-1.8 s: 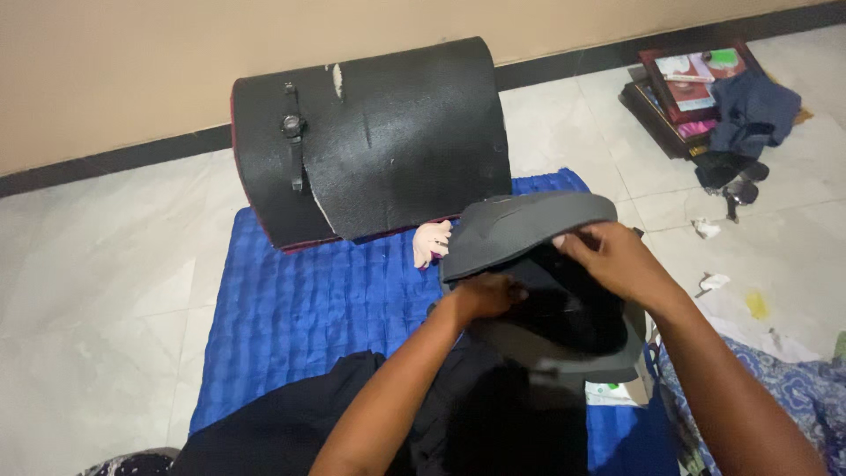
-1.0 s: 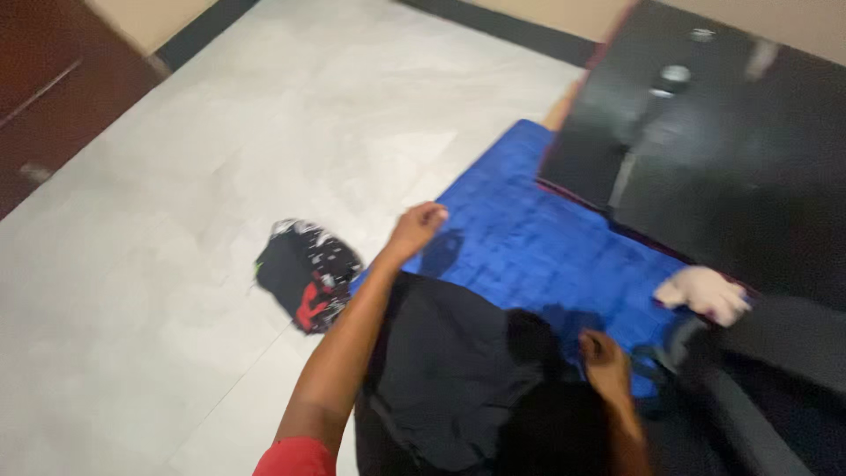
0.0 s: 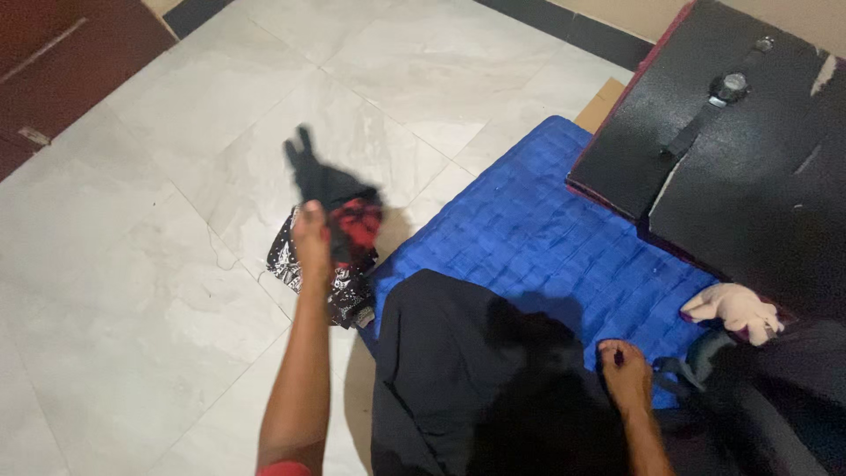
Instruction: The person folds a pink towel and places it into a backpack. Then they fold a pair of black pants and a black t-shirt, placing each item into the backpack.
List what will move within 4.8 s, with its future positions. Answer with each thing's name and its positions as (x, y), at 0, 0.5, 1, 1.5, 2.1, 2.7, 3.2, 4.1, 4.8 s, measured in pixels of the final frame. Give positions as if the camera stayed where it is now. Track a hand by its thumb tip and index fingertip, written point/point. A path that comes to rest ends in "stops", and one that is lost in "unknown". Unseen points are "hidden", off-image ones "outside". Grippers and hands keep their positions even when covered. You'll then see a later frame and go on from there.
black t-shirt with red print: (337, 209) (578, 305) (567, 293) stops
left hand: (319, 204)/(327, 215) (559, 273)/(547, 265) (583, 310)/(588, 308) (581, 310)/(584, 311) (588, 316)/(592, 315) (590, 320)/(592, 322) (592, 315)/(591, 316) stops
right hand: (608, 344)/(607, 343) (613, 335)/(619, 321) (590, 340)/(596, 317) (580, 342)/(586, 322) (607, 339)/(590, 323) (622, 356)/(599, 327) (631, 340)/(595, 314) (648, 342)/(604, 310) (646, 342)/(601, 315)

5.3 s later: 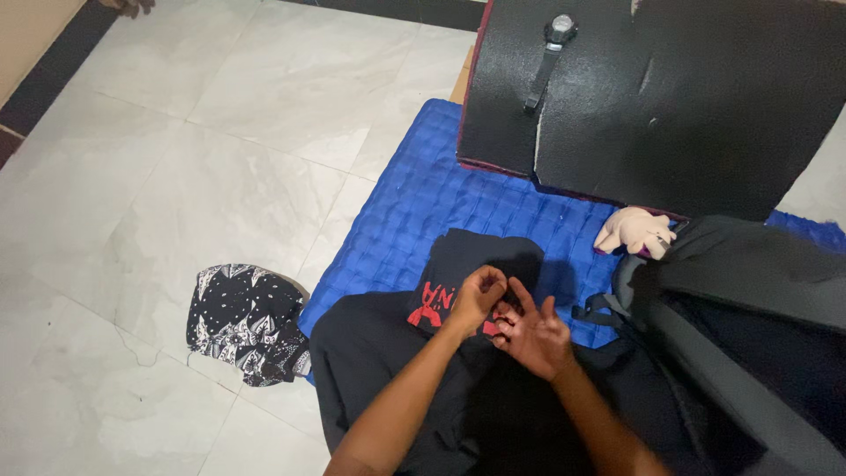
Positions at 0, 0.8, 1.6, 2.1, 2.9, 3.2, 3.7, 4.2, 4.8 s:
black t-shirt with red print: (478, 274) (478, 274) (478, 274) (478, 274) (478, 274) (478, 274) (491, 275) (513, 287) (518, 272)
left hand: (504, 285)/(503, 285) (503, 283)/(502, 282) (505, 290)/(504, 291) (506, 291)/(504, 291) (504, 288)/(502, 292) (464, 266)/(454, 260) (448, 256)/(437, 259) (487, 273)/(482, 272) (415, 260)/(418, 251)
right hand: (553, 298)/(510, 281) (548, 299)/(506, 277) (551, 298)/(510, 286) (551, 298)/(511, 289) (555, 298)/(519, 287) (514, 303)/(511, 304) (537, 293)/(541, 292) (525, 300)/(524, 293) (585, 296)/(602, 272)

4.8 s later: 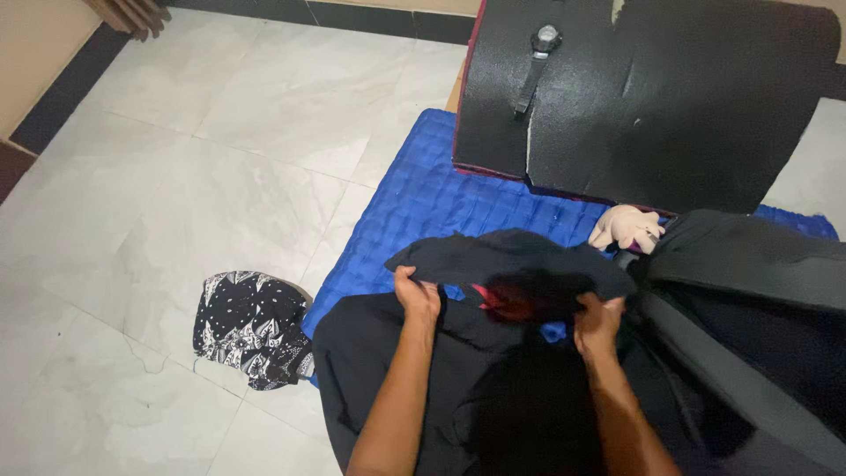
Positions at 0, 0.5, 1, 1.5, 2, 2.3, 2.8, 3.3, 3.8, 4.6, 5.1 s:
black t-shirt with red print: (512, 274) (496, 285) (504, 291) (513, 281) (500, 250) (483, 217) (492, 238) (581, 246) (555, 211) (459, 218) (429, 231)
left hand: (413, 265)/(415, 256) (414, 263)/(414, 259) (478, 278)/(479, 269) (481, 304)/(473, 297) (398, 252)/(403, 259) (325, 213)/(335, 206) (368, 244)/(371, 237) (452, 309)/(461, 295) (413, 268)/(412, 259) (397, 249)/(392, 244) (324, 245)/(333, 242)
right hand: (578, 297)/(595, 272) (533, 304)/(549, 276) (547, 288)/(545, 281) (592, 235)/(586, 230) (572, 213)/(588, 184) (576, 213)/(609, 165) (622, 206)/(625, 180) (695, 190)/(681, 170) (700, 193)/(706, 178) (503, 150)/(506, 105) (500, 292)/(523, 271)

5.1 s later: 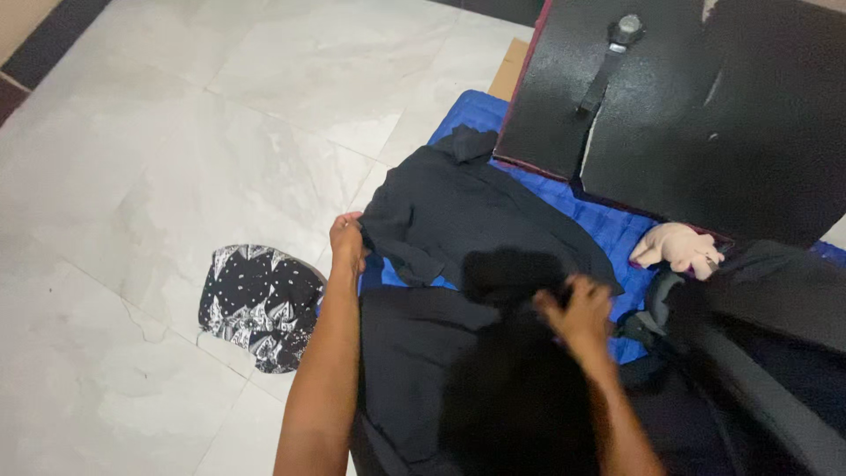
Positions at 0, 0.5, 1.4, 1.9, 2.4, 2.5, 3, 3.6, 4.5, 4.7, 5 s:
black t-shirt with red print: (476, 222) (478, 224) (502, 233) (527, 187) (518, 141) (509, 169) (487, 253) (498, 246) stops
left hand: (354, 220)/(363, 217) (334, 221)/(338, 214) (255, 201)/(237, 175) (202, 50)/(190, 26) (178, 82)/(175, 67) (220, 168)/(221, 157) (279, 281)/(287, 270) (357, 247)/(339, 240) (336, 244)/(336, 248) (317, 241)/(317, 241) (328, 255)/(321, 252)
right hand: (544, 297)/(571, 278) (670, 260)/(668, 250) (750, 233)/(751, 212) (837, 85)/(835, 75) (837, 185)/(826, 176) (807, 226)/(796, 217) (646, 345)/(648, 330) (631, 304)/(660, 277) (653, 321)/(655, 306) (644, 327)/(639, 310) (635, 340)/(630, 316)

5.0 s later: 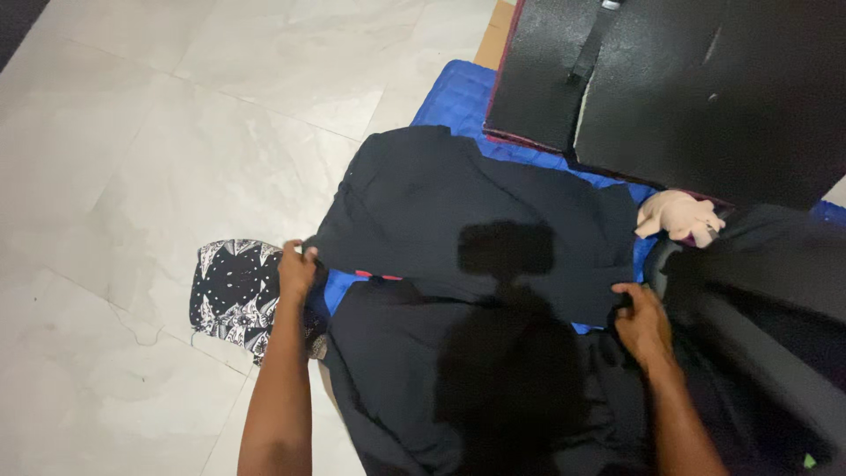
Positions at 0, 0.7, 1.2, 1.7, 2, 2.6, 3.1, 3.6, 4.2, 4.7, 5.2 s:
black t-shirt with red print: (478, 225) (472, 227) (477, 215) (478, 225) (477, 226) (479, 210) (480, 212) (474, 214) (477, 235) (474, 245) (472, 238)
left hand: (308, 251)/(301, 248) (312, 254)/(309, 253) (376, 140)/(363, 143) (371, 129)/(365, 148) (382, 140)/(378, 146) (351, 105)/(349, 96) (353, 103)/(352, 102) (340, 107)/(348, 106) (315, 163)/(320, 165) (334, 206)/(328, 192) (341, 218)/(347, 194)
right hand: (624, 314)/(618, 290) (614, 309)/(622, 302) (582, 213)/(586, 182) (611, 199)/(625, 189) (613, 200)/(624, 201) (624, 207)/(629, 200) (619, 199)/(622, 197) (619, 206)/(632, 200) (628, 219)/(634, 213) (600, 230)/(622, 208) (375, 215)/(353, 184)

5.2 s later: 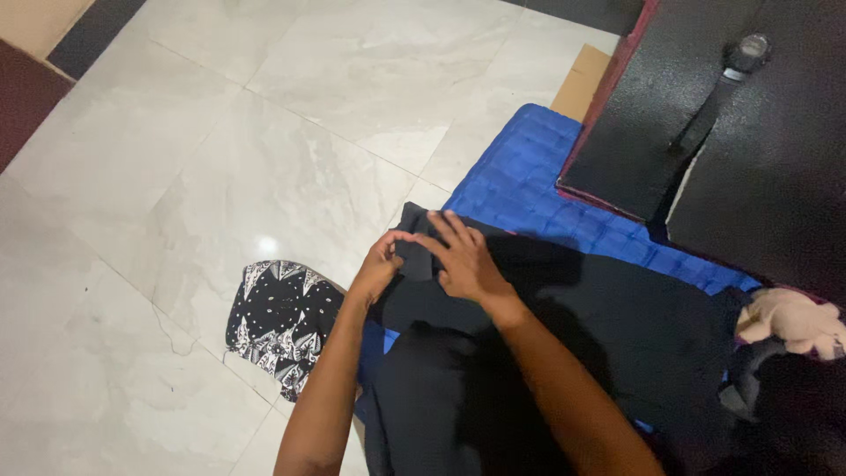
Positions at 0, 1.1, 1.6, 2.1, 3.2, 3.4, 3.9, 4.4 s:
left hand: (402, 263)/(411, 238) (422, 246)/(417, 224) (393, 238)/(400, 227) (407, 250)/(404, 240) (415, 206)/(392, 193) (440, 223)/(414, 190) (587, 315)/(598, 274) (569, 289)/(574, 275)
right hand: (444, 273)/(426, 238) (448, 207)/(456, 201) (416, 274)/(406, 242) (526, 289)/(527, 260) (490, 283)/(487, 258) (644, 299)/(656, 268) (738, 328)/(742, 309) (745, 349)/(756, 332)

